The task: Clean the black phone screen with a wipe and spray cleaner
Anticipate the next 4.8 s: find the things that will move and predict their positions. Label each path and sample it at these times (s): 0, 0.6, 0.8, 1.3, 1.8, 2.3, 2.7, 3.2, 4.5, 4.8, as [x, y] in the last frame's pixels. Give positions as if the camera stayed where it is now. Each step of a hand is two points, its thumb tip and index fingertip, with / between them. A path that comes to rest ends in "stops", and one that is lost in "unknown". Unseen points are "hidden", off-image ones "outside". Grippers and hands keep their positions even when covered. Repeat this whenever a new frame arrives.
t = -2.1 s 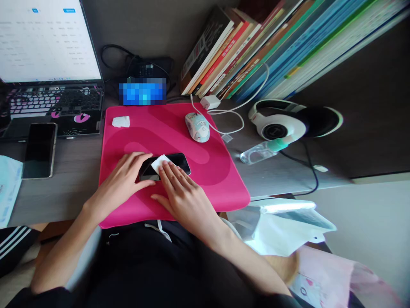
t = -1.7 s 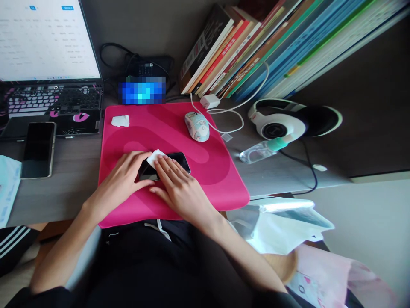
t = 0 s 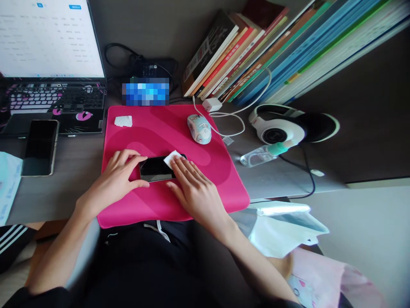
white folded wipe: [172, 159] [181, 163] [181, 171] [143, 158] [159, 174] [198, 155] [216, 156] stops
left hand: [147, 182]/[148, 159] [148, 182]/[146, 159] [147, 183]/[145, 157] [140, 178]/[140, 159] [145, 182]/[142, 159] [148, 181]/[145, 154] [142, 166]/[149, 159] [150, 178]/[157, 163] [148, 177]/[162, 166] [147, 177]/[162, 166]
right hand: [169, 183]/[170, 159] [190, 184]/[177, 166] [195, 191]/[180, 174] [144, 177]/[140, 162] [172, 186]/[157, 179] [195, 165]/[193, 154] [179, 162]/[174, 148] [178, 163]/[170, 154] stops

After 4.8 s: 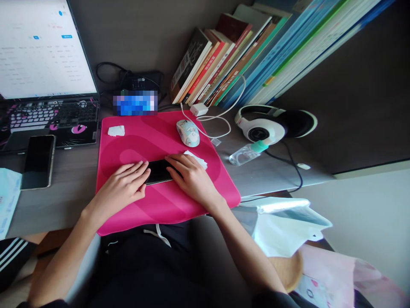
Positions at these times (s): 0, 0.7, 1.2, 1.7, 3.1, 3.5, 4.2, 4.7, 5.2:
white folded wipe: [197, 159] [197, 159] [197, 159] [197, 159] [168, 165] [167, 156] [163, 158] [162, 160] [134, 165]
clear screen protector: [158, 170] [159, 170] [160, 170] [159, 163] [129, 151] stops
left hand: [141, 183]/[154, 171] [141, 184]/[154, 172] [140, 184]/[154, 171] [133, 176]/[147, 163] [142, 186]/[141, 164] [144, 186]/[140, 164] [144, 185]/[142, 164] [142, 186]/[138, 163] [137, 183]/[132, 166]
right hand: [169, 168]/[161, 159] [170, 168]/[161, 159] [169, 167]/[163, 159] [172, 166]/[168, 147] [161, 197]/[161, 167] [159, 181]/[162, 156] [158, 181]/[158, 159] [153, 186]/[158, 160] [127, 197]/[132, 167]

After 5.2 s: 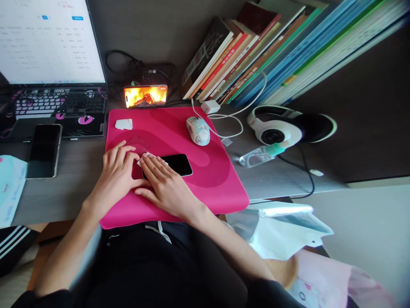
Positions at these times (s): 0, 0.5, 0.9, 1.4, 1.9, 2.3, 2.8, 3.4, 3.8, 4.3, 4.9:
white folded wipe: [143, 159] [151, 171] [173, 163] [181, 156] [186, 164] [185, 164] [184, 158] [182, 154] [181, 153] [183, 163] [181, 162]
right hand: [134, 192]/[139, 161] [149, 203]/[147, 175] [164, 186]/[169, 163] [173, 176]/[177, 154] [184, 179]/[180, 164] [179, 180]/[179, 164] [178, 174]/[180, 158] [173, 174]/[177, 153] [171, 173]/[177, 153] [171, 184]/[179, 164] [168, 182]/[177, 162]

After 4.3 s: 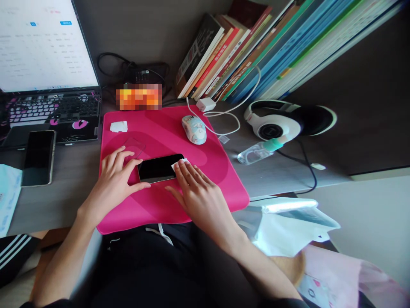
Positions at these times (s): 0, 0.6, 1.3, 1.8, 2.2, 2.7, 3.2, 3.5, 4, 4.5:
white folded wipe: [179, 164] [176, 163] [171, 154] [171, 154] [171, 154] [170, 165] [164, 156] [163, 167] [153, 161] [143, 157]
left hand: [147, 184]/[141, 163] [147, 184]/[142, 162] [148, 184]/[143, 163] [147, 184]/[143, 162] [147, 183]/[142, 162] [148, 183]/[146, 161] [148, 184]/[144, 162] [147, 184]/[142, 162] [142, 182]/[139, 162] [136, 177]/[135, 163]
right hand: [168, 186]/[176, 165] [164, 184]/[173, 163] [162, 180]/[168, 155] [162, 179]/[167, 155] [162, 179]/[167, 155] [159, 194]/[166, 168] [158, 181]/[161, 157] [153, 199]/[157, 170] [143, 191]/[147, 164] [130, 190]/[135, 162]

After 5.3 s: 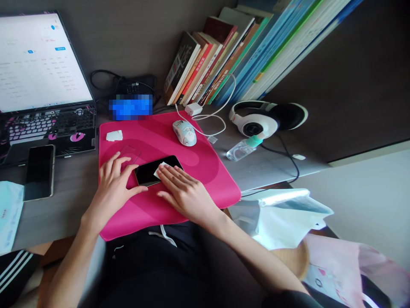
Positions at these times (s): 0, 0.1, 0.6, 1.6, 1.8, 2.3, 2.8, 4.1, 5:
white folded wipe: [161, 170] [163, 163] [176, 170] [172, 171] [163, 160] [165, 174] [155, 164] [148, 172] [149, 171]
right hand: [159, 191]/[155, 172] [160, 183]/[158, 164] [172, 190]/[170, 172] [167, 196]/[164, 171] [158, 185]/[159, 163] [157, 205]/[159, 176] [146, 194]/[148, 168] [143, 201]/[141, 177] [143, 201]/[140, 177]

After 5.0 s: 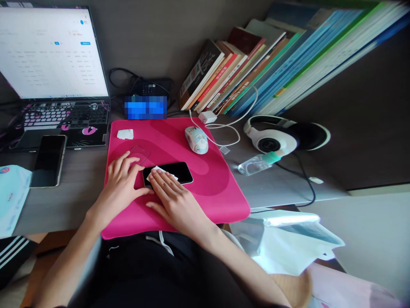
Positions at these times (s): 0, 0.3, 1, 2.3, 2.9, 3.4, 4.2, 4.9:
white folded wipe: [157, 173] [156, 173] [157, 176] [176, 174] [175, 162] [176, 162] [159, 169] [147, 171]
right hand: [148, 202]/[147, 177] [147, 202]/[148, 177] [147, 210]/[149, 182] [170, 198]/[170, 176] [168, 186]/[169, 162] [168, 185]/[172, 163] [148, 206]/[150, 174] [139, 204]/[141, 177]

